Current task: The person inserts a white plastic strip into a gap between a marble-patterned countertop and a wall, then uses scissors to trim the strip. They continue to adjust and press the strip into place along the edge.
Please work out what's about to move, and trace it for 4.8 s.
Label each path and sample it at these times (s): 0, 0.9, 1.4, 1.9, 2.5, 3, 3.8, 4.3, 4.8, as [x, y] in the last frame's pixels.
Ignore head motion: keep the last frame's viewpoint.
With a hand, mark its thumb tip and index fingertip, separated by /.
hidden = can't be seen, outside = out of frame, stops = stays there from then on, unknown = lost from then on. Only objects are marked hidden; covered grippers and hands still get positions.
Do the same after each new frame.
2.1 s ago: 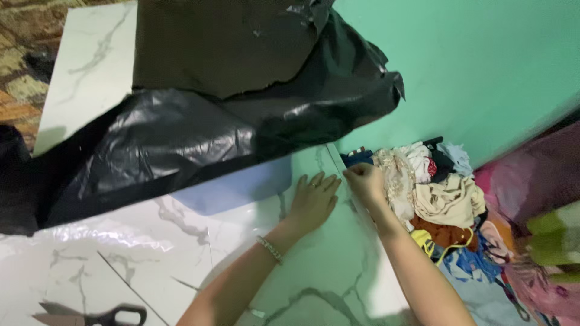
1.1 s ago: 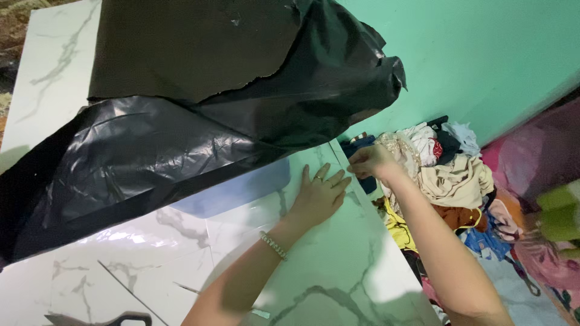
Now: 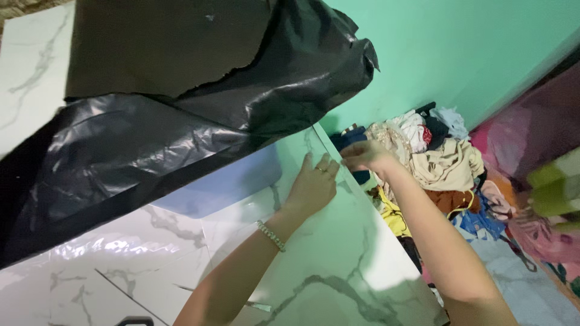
white plastic strip: [328, 146] [350, 167] hidden hidden hidden hidden hidden hidden hidden
left hand: [330, 186]/[330, 171] [339, 188]/[340, 167] [342, 186]/[341, 171] [334, 183]/[337, 164] [336, 183]/[334, 169] [334, 186]/[337, 170] [339, 188]/[337, 174] [341, 186]/[341, 168] [344, 186]/[343, 166]
right hand: [345, 164]/[343, 157] [317, 115]/[322, 108] [319, 116]/[324, 108] [319, 102]/[323, 95] [326, 116]/[330, 110] [329, 117]/[332, 112] [327, 123]/[329, 120] [326, 119]/[328, 116] [328, 111]/[332, 110]

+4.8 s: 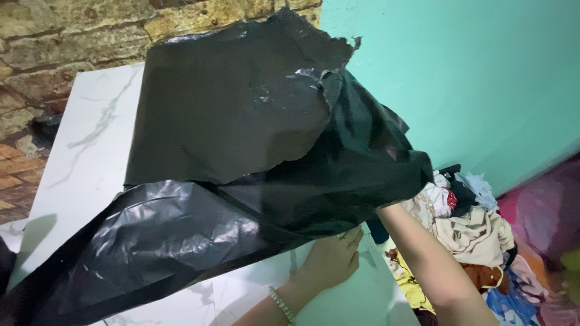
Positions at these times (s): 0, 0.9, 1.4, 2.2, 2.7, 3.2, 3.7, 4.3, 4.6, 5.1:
white plastic strip: hidden hidden [446, 141] outside outside outside outside outside outside [349, 202]
left hand: [358, 256]/[359, 232] [353, 256]/[358, 235] [376, 244]/[352, 194] outside outside outside outside outside outside [326, 255]/[329, 246]
right hand: [347, 167]/[351, 165] [353, 165]/[356, 165] [451, 135]/[452, 136] outside outside outside outside outside outside [355, 206]/[355, 209]

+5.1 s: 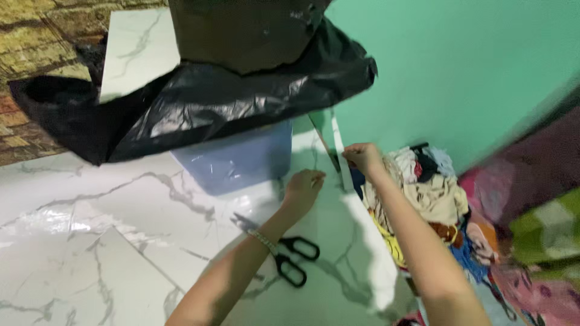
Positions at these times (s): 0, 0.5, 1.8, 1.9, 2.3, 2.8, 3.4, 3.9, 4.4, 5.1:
left hand: [321, 180]/[323, 176] [326, 182]/[336, 172] [344, 184]/[348, 169] [344, 184]/[349, 169] [347, 183]/[351, 170] [344, 182]/[348, 170] [343, 180]/[345, 178] [342, 184]/[346, 175] [346, 179]/[350, 166] [348, 180]/[349, 170]
right hand: [344, 152]/[344, 156] [332, 146]/[331, 146] [329, 141]/[329, 135] [327, 139]/[328, 134] [327, 138]/[328, 133] [330, 139]/[332, 136] [335, 141]/[337, 137] [341, 140]/[343, 136] [338, 141]/[339, 139] [348, 165]/[348, 167]

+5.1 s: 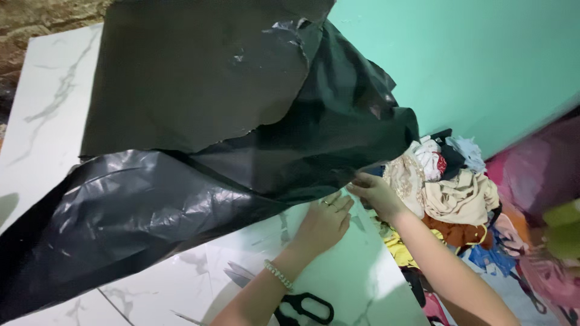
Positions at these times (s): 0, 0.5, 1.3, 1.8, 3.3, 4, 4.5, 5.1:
white plastic strip: hidden hidden hidden hidden [433, 315] [381, 225] [385, 219] [451, 310]
left hand: [349, 217]/[350, 203] [341, 166]/[333, 165] [335, 180]/[318, 169] [337, 184]/[312, 167] [370, 283]/[334, 233] [357, 264]/[327, 217] [355, 256]/[332, 217] [357, 254]/[334, 210]
right hand: [350, 187]/[350, 187] [348, 187]/[348, 178] [348, 202]/[349, 187] [352, 195]/[351, 190] outside [369, 277]/[400, 260] [368, 278]/[397, 260] outside

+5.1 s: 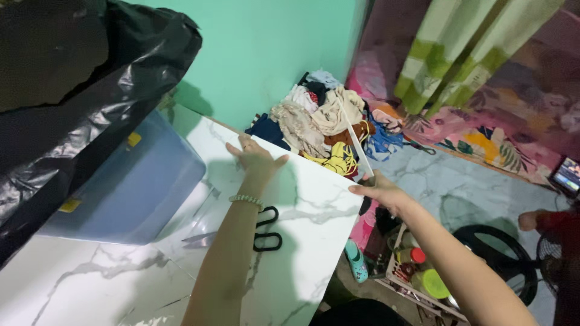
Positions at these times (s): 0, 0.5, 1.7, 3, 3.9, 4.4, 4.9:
white plastic strip: [357, 147] [403, 152] [375, 175] [362, 171] [371, 121] [281, 164] [171, 267]
left hand: [287, 158]/[255, 143] [293, 162]/[258, 142] [349, 199]/[346, 176] [349, 202]/[346, 170] [301, 168]/[262, 142] [283, 173]/[287, 180] [179, 304]/[183, 295]
right hand: [353, 190]/[362, 179] [373, 192]/[376, 194] [356, 193]/[346, 190] [351, 192]/[348, 199] [372, 167]/[370, 173] [309, 199]/[304, 212] [179, 273]/[174, 260]

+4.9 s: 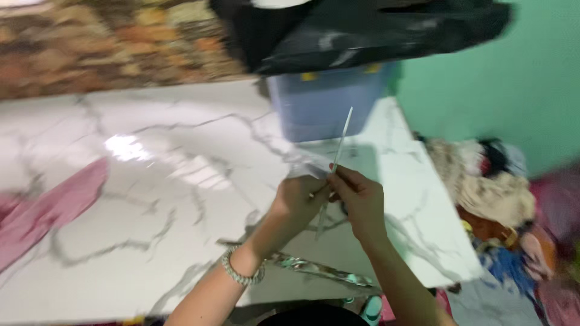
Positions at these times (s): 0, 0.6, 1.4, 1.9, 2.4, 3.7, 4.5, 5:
white plastic strip: [335, 168] [239, 169] [215, 178] [211, 183] [206, 180] [197, 178] [203, 177] [205, 174]
left hand: [326, 192]/[329, 190] [234, 185]/[238, 186] [213, 190]/[213, 188] [216, 193]/[216, 191] [215, 193]/[216, 193] [196, 189]/[200, 187] [211, 192]/[205, 194] [211, 195]/[207, 195]
right hand: [332, 176]/[330, 166] [242, 170]/[235, 162] [225, 183]/[220, 182] [222, 187]/[221, 187] [224, 185]/[221, 184] [211, 189]/[205, 178] [216, 187]/[216, 183] [217, 187]/[216, 183]

